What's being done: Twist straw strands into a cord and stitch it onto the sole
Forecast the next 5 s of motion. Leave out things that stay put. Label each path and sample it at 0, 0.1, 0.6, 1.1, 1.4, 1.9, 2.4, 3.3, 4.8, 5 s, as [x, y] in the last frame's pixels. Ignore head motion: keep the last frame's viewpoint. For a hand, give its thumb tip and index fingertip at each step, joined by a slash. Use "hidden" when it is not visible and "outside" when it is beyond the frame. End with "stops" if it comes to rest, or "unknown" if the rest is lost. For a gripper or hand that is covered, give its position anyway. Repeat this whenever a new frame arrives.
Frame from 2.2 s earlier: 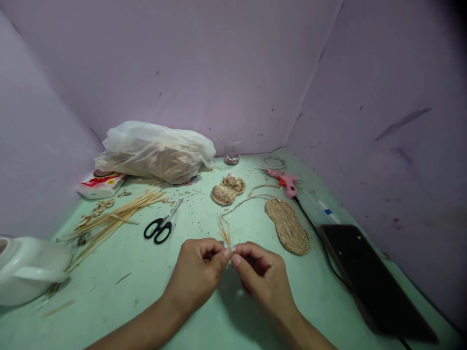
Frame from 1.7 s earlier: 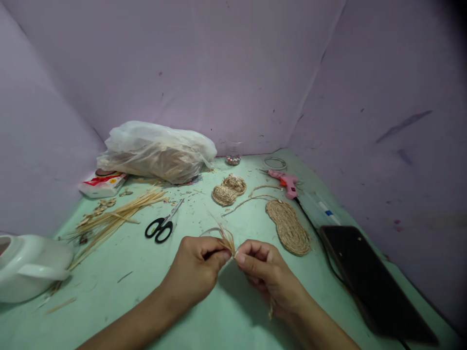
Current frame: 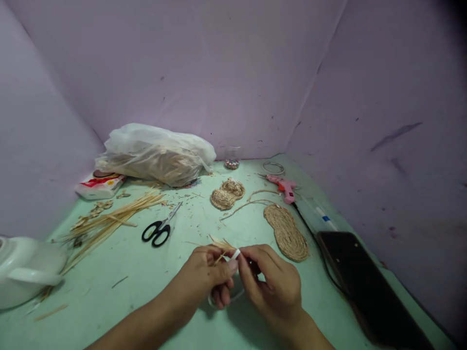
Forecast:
twisted straw cord: [227, 248] [228, 248] [229, 256] [224, 284] [246, 283] [220, 284] [239, 243] [229, 249] [229, 278] [217, 307]
thin white tape roll: [227, 285] [223, 289] [221, 293] [224, 279] [210, 280] [230, 244] [244, 299] [225, 301] [226, 327] [201, 295]
left hand: [241, 259]/[241, 264] [238, 252]/[240, 267] [241, 262]/[228, 273] [227, 277]/[236, 285] [227, 252]/[236, 248] [222, 252]/[233, 233] [234, 283]/[230, 312] [240, 257]/[235, 266] [231, 284]/[231, 287] [187, 235]/[192, 235]
right hand: [245, 260]/[237, 257] [245, 260]/[237, 256] [238, 252]/[239, 261] [236, 287]/[237, 291] [235, 287]/[235, 295] [234, 288]/[234, 300] [249, 254]/[247, 257] [244, 261]/[240, 263] [241, 288]/[240, 305] [237, 289]/[239, 313]

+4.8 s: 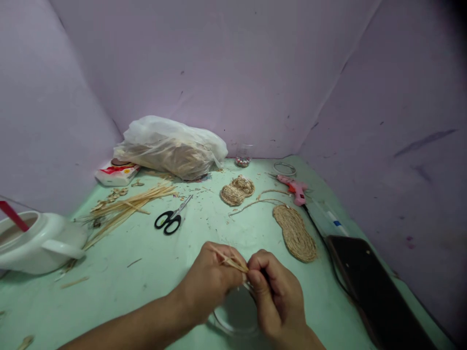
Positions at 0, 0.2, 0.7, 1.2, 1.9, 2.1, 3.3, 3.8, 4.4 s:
twisted straw cord: [241, 267] [229, 292] [243, 247] [241, 254] [234, 249] [240, 263] [236, 235] [248, 229] [245, 262]
thin white tape roll: [236, 310] [213, 280] [174, 228] [150, 195] stops
left hand: [242, 273]/[241, 276] [201, 224]/[205, 225] [158, 182]/[157, 162] [240, 254]/[244, 239] [239, 250]/[228, 263] [235, 239]/[226, 251] [209, 224]/[211, 231] [194, 226]/[201, 233] [234, 267]/[234, 278]
right hand: [252, 277]/[251, 293] [250, 277]/[250, 300] [245, 244]/[250, 262] [241, 251]/[245, 260] [236, 263]/[243, 283] [242, 247]/[231, 263] [255, 244]/[257, 255] [282, 231]/[294, 255] [255, 251]/[253, 275]

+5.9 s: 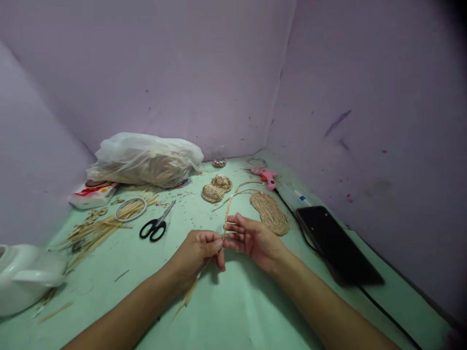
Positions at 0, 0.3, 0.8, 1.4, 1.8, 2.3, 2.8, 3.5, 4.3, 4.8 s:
twisted straw cord: [221, 243] [221, 250] [223, 246] [221, 245] [219, 252] [219, 257] [208, 264] [216, 266] [218, 269] [214, 259]
black-handled scissors: [160, 222] [160, 222] [160, 222] [160, 222] [160, 222] [160, 222] [158, 222] [190, 219] [189, 210] [194, 211]
left hand: [227, 242]/[228, 250] [229, 246]/[230, 253] [229, 247]/[224, 250] [227, 244]/[223, 250] [227, 248]/[219, 253] [228, 248]/[225, 257] [151, 231]/[153, 223] [193, 221]/[194, 205] [196, 217]/[187, 207] [200, 222]/[192, 211]
right hand: [236, 215]/[230, 219] [230, 223]/[233, 229] [230, 219]/[234, 225] [230, 223]/[236, 228] [232, 227]/[233, 230] [229, 227]/[230, 231] [226, 231]/[228, 235] [223, 238]/[226, 244] [209, 251]/[207, 255] [207, 258]/[200, 253]

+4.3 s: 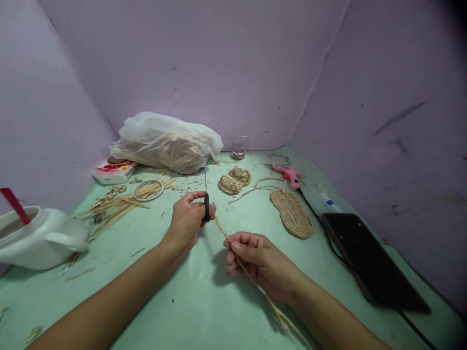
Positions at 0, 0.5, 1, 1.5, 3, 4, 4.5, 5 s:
twisted straw cord: [239, 262] [236, 252] [256, 224] [250, 225] [250, 224] [251, 228] [248, 225] [246, 236]
black-handled scissors: [207, 197] [211, 200] [223, 219] [228, 227] [227, 228] [227, 233] [208, 203] [184, 194]
left hand: [217, 206]/[206, 194] [220, 212]/[211, 199] [217, 236]/[226, 220] [218, 246]/[232, 220] [216, 244]/[228, 214] [209, 249]/[226, 245] [218, 212]/[212, 204] [191, 208]/[191, 203]
right hand: [232, 243]/[227, 246] [230, 249]/[220, 242] [251, 222]/[243, 216] [246, 227]/[238, 223] [249, 229]/[242, 222] [250, 231]/[250, 233] [250, 230]/[245, 224] [238, 232]/[235, 229]

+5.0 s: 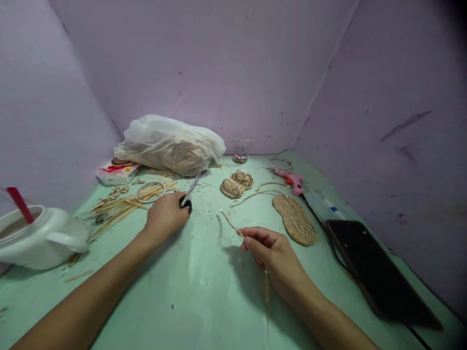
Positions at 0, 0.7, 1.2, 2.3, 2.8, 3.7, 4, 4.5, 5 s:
twisted straw cord: [248, 242] [225, 251] [231, 263] [229, 262] [233, 247] [248, 236] [250, 233] [253, 229] [251, 240]
black-handled scissors: [186, 197] [175, 209] [175, 209] [175, 209] [175, 209] [179, 203] [200, 203] [242, 241] [241, 241]
left hand: [193, 212]/[193, 206] [223, 215]/[220, 224] [217, 209]/[221, 215] [219, 220]/[220, 223] [223, 226]/[224, 227] [168, 212]/[173, 206] [194, 211]/[199, 196] [228, 259]/[238, 247] [226, 260]/[239, 250]
right hand: [241, 238]/[237, 234] [239, 264]/[221, 252] [234, 244]/[223, 253] [224, 277]/[217, 275] [237, 248]/[230, 246] [243, 233]/[240, 234] [246, 229]/[242, 228] [254, 229]/[246, 225] [251, 234]/[243, 243]

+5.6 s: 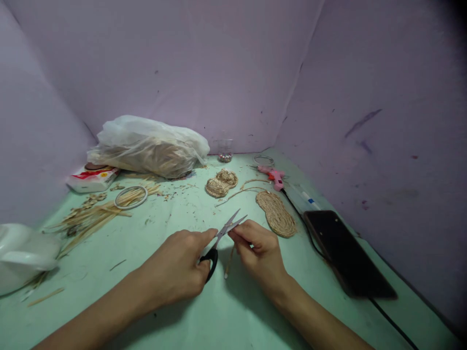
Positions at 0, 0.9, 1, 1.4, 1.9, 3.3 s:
twisted straw cord: [233, 239] [221, 237] [223, 236] [219, 230] [219, 227] [207, 238]
black-handled scissors: [217, 240] [208, 228] [205, 224] [190, 209] [187, 207] [183, 214]
left hand: [207, 262]/[222, 254] [217, 249]/[217, 230] [215, 241]/[212, 223] [205, 223]/[196, 207] [198, 221]/[194, 205] [187, 217]/[193, 214]
right hand: [235, 235]/[227, 243] [218, 251]/[212, 239] [218, 250]/[213, 236] [221, 245]/[222, 242] [223, 236]/[222, 238] [216, 258]/[212, 256]

